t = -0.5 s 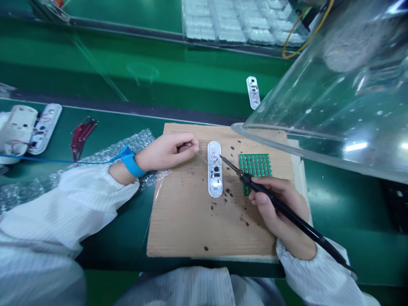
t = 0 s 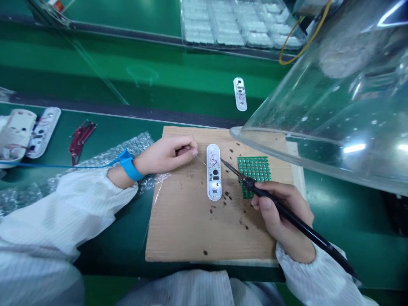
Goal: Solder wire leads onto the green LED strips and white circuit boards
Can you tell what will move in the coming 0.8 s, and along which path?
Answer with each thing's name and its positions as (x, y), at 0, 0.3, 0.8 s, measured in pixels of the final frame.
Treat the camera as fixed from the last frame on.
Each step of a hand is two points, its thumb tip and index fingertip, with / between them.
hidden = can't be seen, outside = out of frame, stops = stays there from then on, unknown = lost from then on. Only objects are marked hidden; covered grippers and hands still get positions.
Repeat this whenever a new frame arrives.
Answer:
black soldering iron: (282, 209) (283, 209) (275, 203)

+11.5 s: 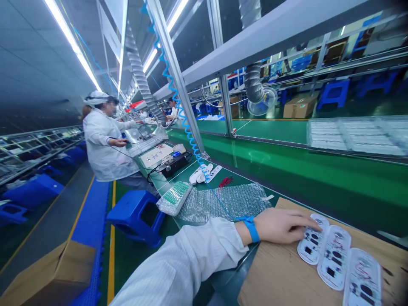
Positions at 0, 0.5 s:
left hand: (306, 230)/(331, 232) (302, 236)/(321, 238)

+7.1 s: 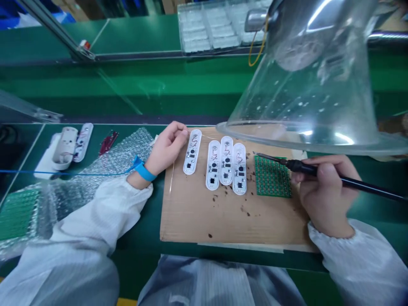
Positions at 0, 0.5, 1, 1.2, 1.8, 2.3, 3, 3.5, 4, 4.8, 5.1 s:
black soldering iron: (330, 176) (321, 183) (308, 190) (306, 190) (299, 183) (301, 184) (303, 180) (301, 181) (300, 180) (293, 186) (292, 187)
thin solder wire: (190, 133) (194, 146) (211, 160) (212, 161) (211, 163) (211, 163) (213, 162) (212, 165) (215, 165) (210, 152) (210, 151)
white oval circuit board: (192, 152) (195, 158) (201, 165) stops
left hand: (186, 131)/(186, 136) (194, 145)/(194, 149) (211, 161)/(208, 160) (211, 164)/(207, 162) (209, 163)/(207, 163) (209, 163)/(207, 162) (210, 164)/(209, 162) (211, 164)/(207, 168) (213, 165)/(210, 167) (208, 152)/(206, 154) (209, 151)/(206, 154)
right hand: (317, 164)/(308, 165) (306, 172)/(297, 178) (288, 181)/(285, 188) (285, 182)/(282, 183) (281, 177)/(278, 180) (277, 180)/(276, 182) (284, 176)/(282, 176) (282, 175)/(280, 179) (281, 177)/(279, 180) (267, 174)/(265, 175) (265, 177)/(264, 174)

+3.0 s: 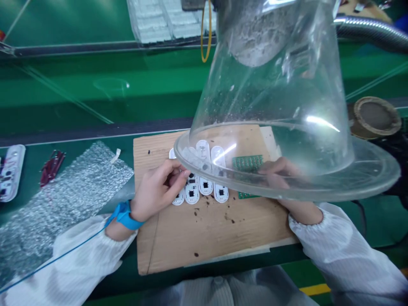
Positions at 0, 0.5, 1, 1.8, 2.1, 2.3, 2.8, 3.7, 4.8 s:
black soldering iron: (279, 178) (278, 180) (277, 180) (271, 188) (270, 188) (270, 187) (269, 188) (263, 190) (249, 201)
thin solder wire: (189, 171) (189, 174) (191, 173) (184, 160) (184, 159) (184, 159) (178, 158) (177, 158) (171, 170)
left hand: (186, 173)/(184, 171) (187, 174)/(184, 178) (190, 174)/(187, 176) (182, 162)/(180, 163) (182, 160)/(180, 162) (182, 161)/(181, 163) (176, 159)/(173, 162) (173, 160)/(175, 161) (170, 171)/(165, 173)
right hand: (262, 176)/(261, 176) (259, 177)/(259, 179) (259, 179)/(258, 180) (245, 178)/(244, 177) (244, 180)/(243, 177) (243, 180)/(242, 177) (246, 179)/(245, 178) (238, 180)/(237, 179) (229, 188)/(225, 189)

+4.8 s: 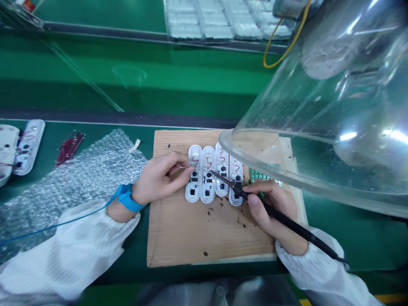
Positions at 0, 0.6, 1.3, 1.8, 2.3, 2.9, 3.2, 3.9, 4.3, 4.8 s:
black soldering iron: (269, 209) (270, 211) (268, 210) (295, 214) (310, 261) (307, 263) (302, 262) (301, 259) (300, 258) (294, 259)
thin solder wire: (193, 168) (188, 166) (188, 166) (212, 196) (225, 212) (225, 211) (225, 210) (224, 210) (224, 208) (221, 206)
left hand: (190, 169)/(187, 170) (184, 164)/(180, 166) (183, 165)/(181, 167) (208, 193)/(205, 194) (223, 212)/(212, 215) (223, 211)/(215, 213) (222, 210)/(215, 210) (221, 210)/(217, 211) (220, 209)/(217, 210) (217, 207)/(215, 208)
right hand: (248, 194)/(244, 195) (246, 199)/(244, 193) (243, 195)/(242, 191) (268, 197)/(270, 186) (289, 240)/(285, 236) (284, 239)/(279, 236) (279, 238)/(276, 237) (281, 239)/(276, 235) (278, 239)/(274, 235) (274, 241)/(270, 235)

